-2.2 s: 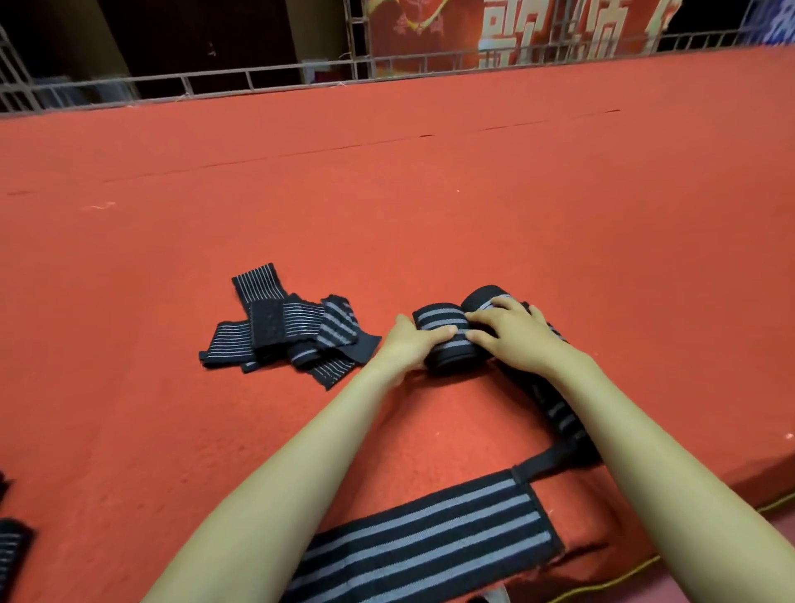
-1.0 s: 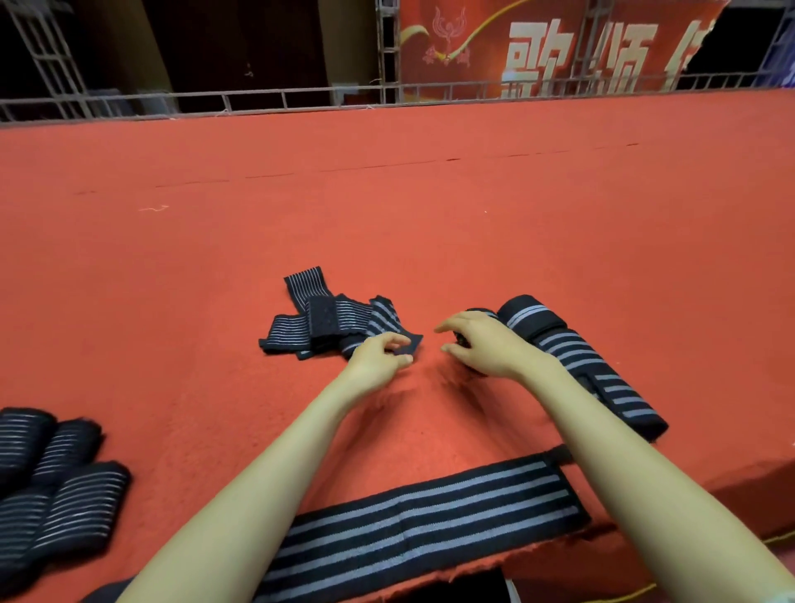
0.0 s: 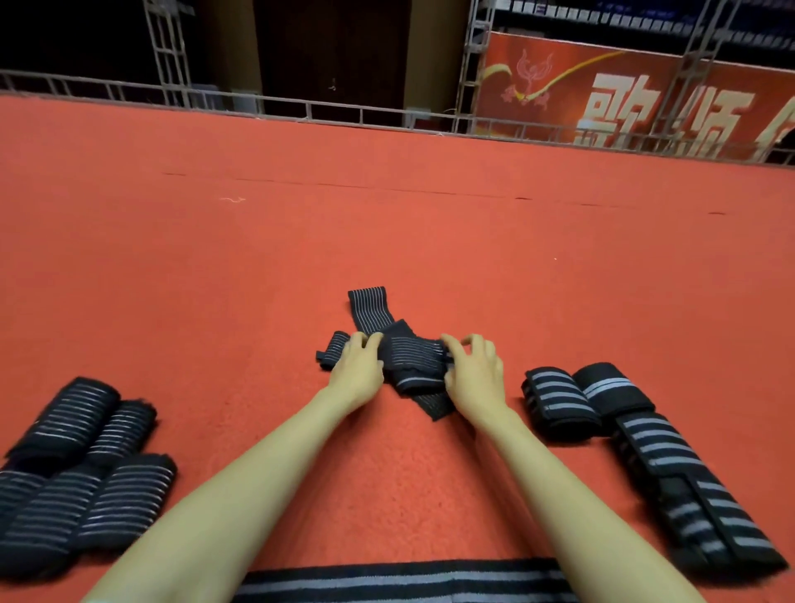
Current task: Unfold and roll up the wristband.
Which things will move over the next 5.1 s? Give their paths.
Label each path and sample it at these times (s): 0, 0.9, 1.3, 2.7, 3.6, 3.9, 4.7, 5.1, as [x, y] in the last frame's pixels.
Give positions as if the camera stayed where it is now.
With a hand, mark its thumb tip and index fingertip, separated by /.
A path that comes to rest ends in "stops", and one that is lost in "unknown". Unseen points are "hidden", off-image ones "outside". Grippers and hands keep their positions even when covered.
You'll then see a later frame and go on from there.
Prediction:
black thin-striped wristband: [400, 353] [341, 354] [365, 344] [342, 386] [362, 394] [331, 384] [389, 462] [389, 493]
black wrist wrap with wide gray stripes: [425, 378] [422, 374] [453, 506] stops
left hand: [380, 360]/[376, 331] [321, 337]/[339, 322] [324, 337]/[340, 319] [258, 376]/[263, 333] [333, 368]/[340, 373] [258, 336]/[260, 347] [244, 470]/[233, 439] [225, 487]/[234, 452]
right hand: [455, 369]/[446, 333] [474, 360]/[466, 350] [374, 393]/[388, 334] [370, 397]/[371, 399] [370, 408]/[366, 377] [392, 432]/[404, 427] [492, 424]/[500, 410] [506, 444]/[501, 418]

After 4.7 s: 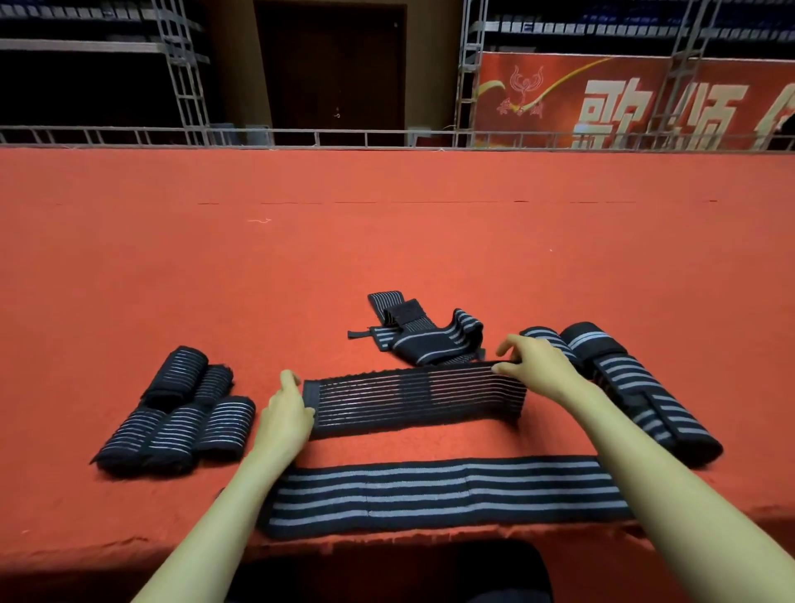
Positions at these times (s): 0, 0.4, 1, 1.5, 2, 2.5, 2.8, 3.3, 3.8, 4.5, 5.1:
black thin-striped wristband: [414, 397] [416, 421] [424, 423] stops
black thin-striped wristband: [397, 310] [397, 310] [397, 310] [402, 309] [421, 305] [406, 259] [402, 296] [425, 320] [426, 331] [434, 351] [407, 392]
black wrist wrap with wide gray stripes: [435, 343] [435, 343] [435, 343] [423, 312] [444, 309] [435, 330] [430, 337] stops
left hand: [306, 407]/[297, 385] [294, 419]/[297, 396] [407, 399]/[401, 392] [401, 315]/[392, 304] [402, 288]/[401, 287] [382, 241]/[379, 242] [385, 271]/[387, 269] [427, 331]/[407, 315] [404, 340]/[390, 332] [420, 339]/[407, 326] [376, 336]/[382, 338]
right hand: [492, 366]/[498, 357] [505, 386]/[501, 368] [454, 389]/[443, 377] [410, 344]/[413, 324] [438, 327]/[449, 317] [442, 321]/[447, 306] [415, 307]/[416, 292] [428, 274]/[445, 264] [438, 296]/[445, 284] [446, 317]/[449, 305] [436, 368]/[432, 343]

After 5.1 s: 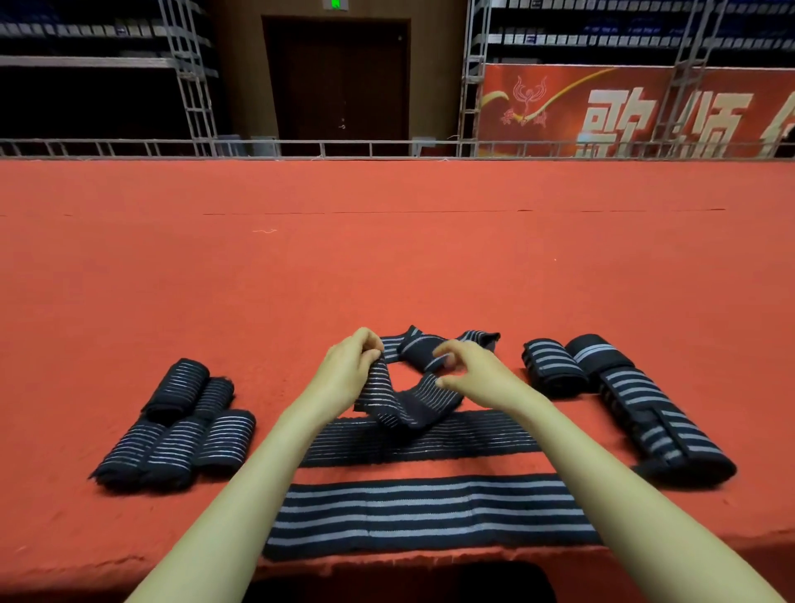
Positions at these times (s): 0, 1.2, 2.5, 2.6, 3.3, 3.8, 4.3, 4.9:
black thin-striped wristband: [407, 405] [422, 404] [440, 433] [440, 434] [442, 435] [448, 435] [448, 434] [459, 433]
left hand: [376, 348]/[381, 351] [305, 398]/[296, 382] [299, 430]/[296, 405] [295, 431]/[291, 407] [303, 439]/[294, 428] [314, 437]/[320, 426] [326, 441]/[324, 428] [344, 452]/[340, 428]
right hand: [437, 381]/[433, 355] [516, 382]/[528, 379] [366, 446]/[364, 412] [362, 448]/[361, 419] [365, 448]/[361, 419] [366, 448]/[359, 419] [352, 453]/[355, 442] [376, 453]/[370, 435]

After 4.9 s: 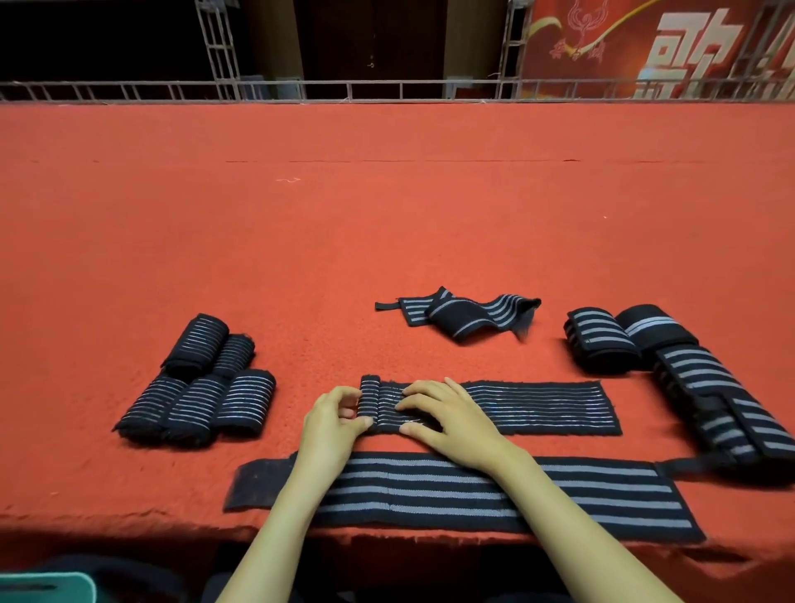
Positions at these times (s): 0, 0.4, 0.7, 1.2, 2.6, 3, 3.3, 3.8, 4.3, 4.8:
black thin-striped wristband: [491, 407] [496, 406] [510, 404] [511, 404] [406, 411] [409, 414] [420, 412] [411, 409] [353, 410] [392, 411]
left hand: [366, 418]/[363, 393] [380, 408]/[378, 386] [409, 406]/[410, 398] [415, 405]/[402, 387] [363, 409]/[358, 399] [374, 406]/[371, 387] [403, 406]/[413, 399] [407, 406]/[396, 383] [340, 412]/[329, 394] [383, 415]/[397, 404]
right hand: [400, 422]/[394, 402] [401, 427]/[403, 402] [416, 429]/[419, 398] [422, 429]/[425, 397] [395, 434]/[396, 398] [400, 438]/[400, 398] [414, 430]/[413, 397] [414, 432]/[415, 400] [359, 439]/[372, 407] [410, 436]/[418, 406]

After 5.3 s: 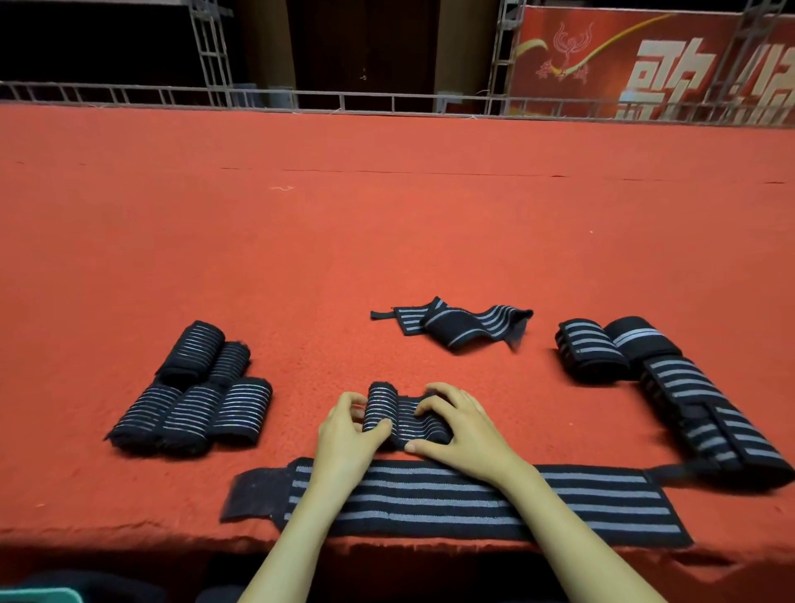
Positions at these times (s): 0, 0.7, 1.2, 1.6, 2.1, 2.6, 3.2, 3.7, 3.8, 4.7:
black thin-striped wristband: [390, 416] [397, 410] [400, 409] [382, 401] [409, 409] [421, 394] [421, 397] [378, 382] [346, 374] [170, 390]
left hand: [389, 417]/[372, 399] [392, 410]/[406, 404] [404, 413]/[388, 393] [383, 411]/[370, 382] [402, 415]/[394, 390] [418, 419]/[421, 363] [415, 416]/[424, 372] [359, 396]/[362, 369] [323, 382]/[324, 361] [174, 416]/[156, 390]
right hand: [408, 445]/[416, 413] [412, 439]/[418, 410] [412, 440]/[418, 407] [414, 438]/[417, 407] [431, 411]/[424, 403] [427, 412]/[438, 354] [423, 419]/[427, 360] [382, 401]/[383, 349] [346, 386]/[350, 336] [163, 390]/[197, 360]

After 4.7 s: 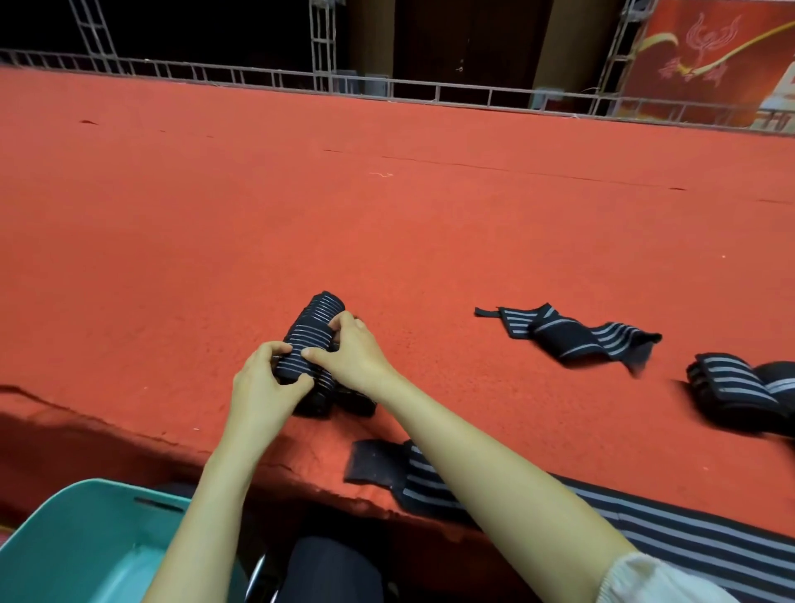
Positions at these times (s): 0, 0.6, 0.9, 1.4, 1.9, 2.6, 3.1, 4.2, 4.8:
black thin-striped wristband: [302, 353] [297, 357] [296, 360] [286, 362] stops
black wrist wrap with wide gray stripes: [596, 525] [596, 525] [596, 525] [596, 525] [565, 517] [559, 487] [573, 491] [568, 498] [568, 498]
black wrist wrap with wide gray stripes: [571, 338] [571, 338] [571, 338] [571, 338] [571, 338] [571, 338] [571, 338] [577, 338] [542, 371]
left hand: [307, 378]/[294, 351] [295, 378]/[291, 351] [296, 373]/[291, 351] [337, 373]/[338, 356] [456, 465]/[449, 437] [438, 435]/[440, 433] [517, 482]/[518, 443] [575, 355]/[558, 347] [522, 402]/[514, 384]
right hand: [301, 352]/[327, 330] [308, 347]/[324, 334] [313, 352]/[310, 331] [372, 373]/[363, 344] [535, 476]/[533, 459] [536, 445]/[576, 450] [612, 501]/[585, 446] unknown

